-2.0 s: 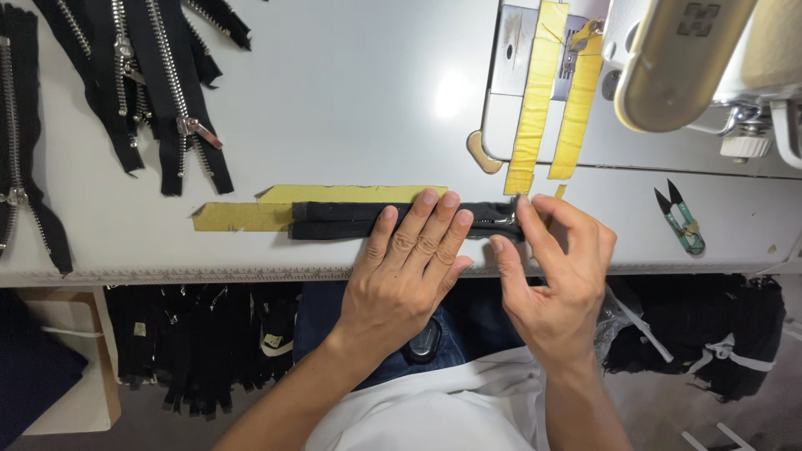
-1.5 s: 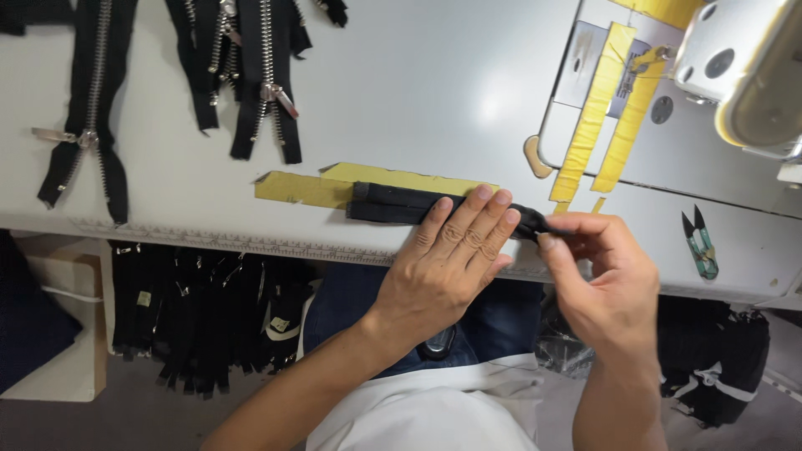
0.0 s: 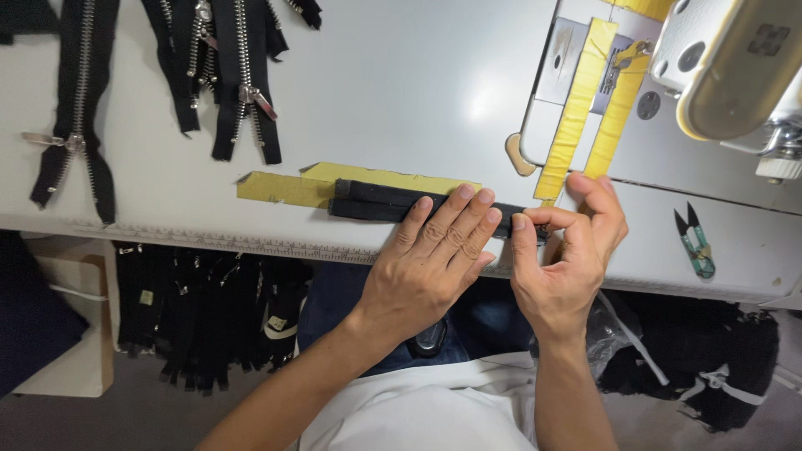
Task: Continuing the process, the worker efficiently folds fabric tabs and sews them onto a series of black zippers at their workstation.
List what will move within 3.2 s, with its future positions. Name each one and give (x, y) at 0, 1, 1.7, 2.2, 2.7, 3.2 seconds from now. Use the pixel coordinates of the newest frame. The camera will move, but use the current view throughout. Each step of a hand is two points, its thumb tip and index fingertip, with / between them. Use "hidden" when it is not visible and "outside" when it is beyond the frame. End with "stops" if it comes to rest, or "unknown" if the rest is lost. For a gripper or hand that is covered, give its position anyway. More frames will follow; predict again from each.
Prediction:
black zipper with fabric strip: (436, 209) (470, 217) (209, 400) hidden hidden hidden
left hand: (494, 260)/(499, 214) (430, 233)/(405, 187) (208, 427)/(189, 410) (200, 372)/(175, 362) (264, 88)/(228, 64) (316, 152)/(315, 149)
right hand: (524, 221)/(530, 223) (530, 236)/(558, 205) (281, 351)/(270, 328) (255, 386)/(222, 353) (499, 327)/(485, 316) (433, 319)/(429, 279)

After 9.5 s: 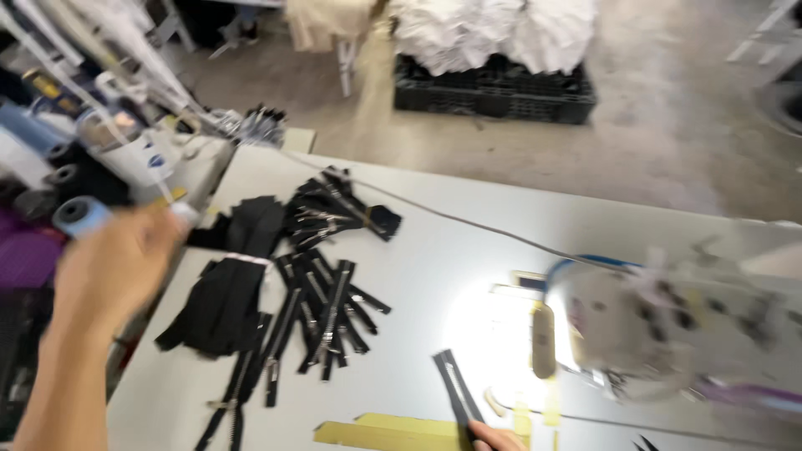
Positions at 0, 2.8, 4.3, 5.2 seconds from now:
black zipper with silver teeth: (461, 398) (478, 386) (462, 423) (448, 427)
left hand: (177, 223)/(172, 233) (369, 412)/(361, 376) outside outside/(449, 441)
right hand: (480, 450)/(474, 430) outside/(506, 450) outside outside

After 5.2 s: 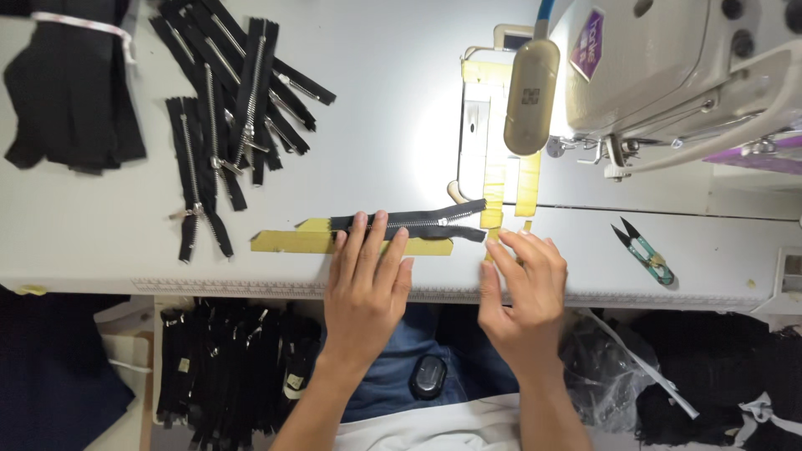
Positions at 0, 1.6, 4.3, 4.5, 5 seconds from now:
black zipper with silver teeth: (409, 224) (292, 190) stops
black fabric strip: hidden hidden (26, 93) (11, 128) (174, 424)
left hand: (409, 263)/(405, 237) (64, 137)/(34, 126) outside/(12, 111) outside/(3, 138) (149, 435)/(169, 432)
right hand: (489, 268)/(488, 250) (494, 291)/(499, 274) (421, 343)/(414, 267) (107, 209)/(37, 138) (52, 209)/outside

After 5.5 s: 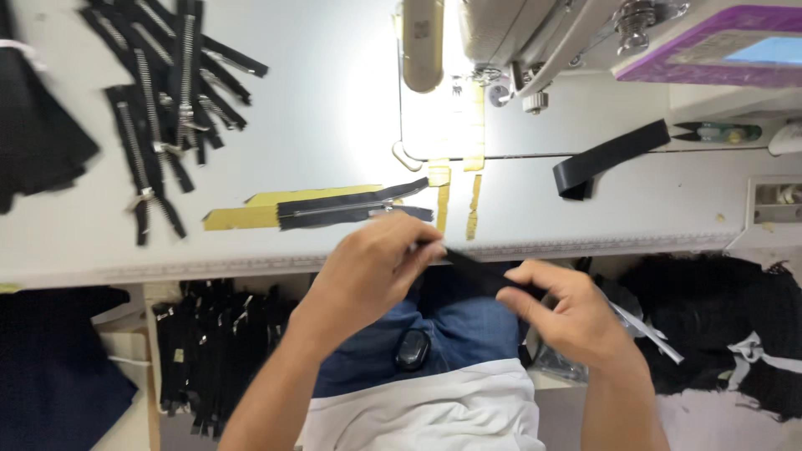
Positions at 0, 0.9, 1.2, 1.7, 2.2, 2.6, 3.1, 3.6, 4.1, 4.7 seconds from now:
black fabric strip: (482, 272) (453, 214) (438, 199) (432, 202) stops
left hand: (438, 258)/(434, 255) (410, 227)/(401, 225) (373, 212)/(371, 205) (340, 203)/(365, 196) (365, 200)/(350, 197) (351, 241)/(368, 199) (360, 242)/(396, 205) (416, 242)/(398, 199) (425, 244)/(399, 198) (448, 244)/(442, 202)
right hand: (503, 301)/(506, 296) (499, 223)/(487, 211) (507, 202)/(497, 185) (519, 205)/(506, 203) (532, 219)/(504, 210) (518, 233)/(507, 212) (521, 258)/(471, 199) (531, 250)/(513, 204) (523, 246)/(511, 205) (496, 265)/(448, 205)

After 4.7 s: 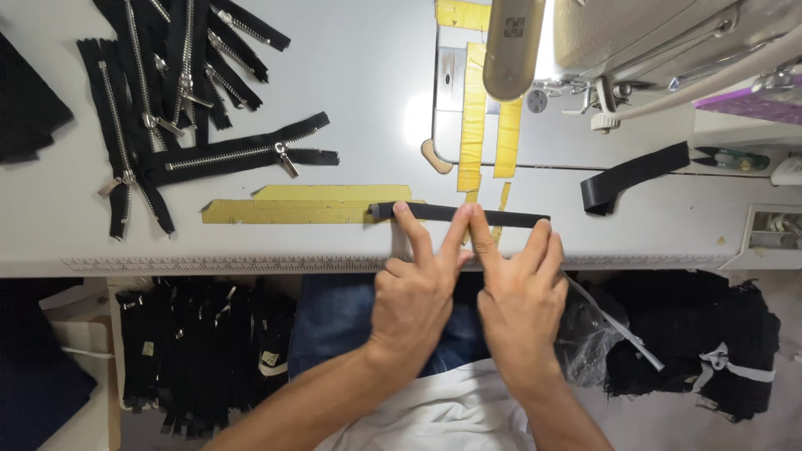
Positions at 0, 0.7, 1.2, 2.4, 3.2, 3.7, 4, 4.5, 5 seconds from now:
black zipper with silver teeth: (238, 153) (238, 153) (238, 153) (400, 152) (416, 139) stops
black fabric strip: (459, 215) (463, 216) (463, 222) (477, 227) (474, 199) (475, 261) (468, 265) (459, 224) (387, 202)
left hand: (471, 254)/(474, 212) (463, 259)/(462, 215) (419, 224)/(406, 225) (456, 162)/(446, 160) (493, 206)/(489, 205) (452, 286)/(454, 271) (476, 293)/(464, 264) (503, 226)/(486, 216) (475, 138)/(471, 151)
right hand: (514, 278)/(477, 214) (533, 284)/(508, 213) (536, 249)/(535, 225) (564, 256)/(564, 242) (517, 211)/(523, 180) (544, 274)/(549, 253) (529, 273)/(548, 253) (511, 239)/(521, 223) (513, 140)/(516, 158)

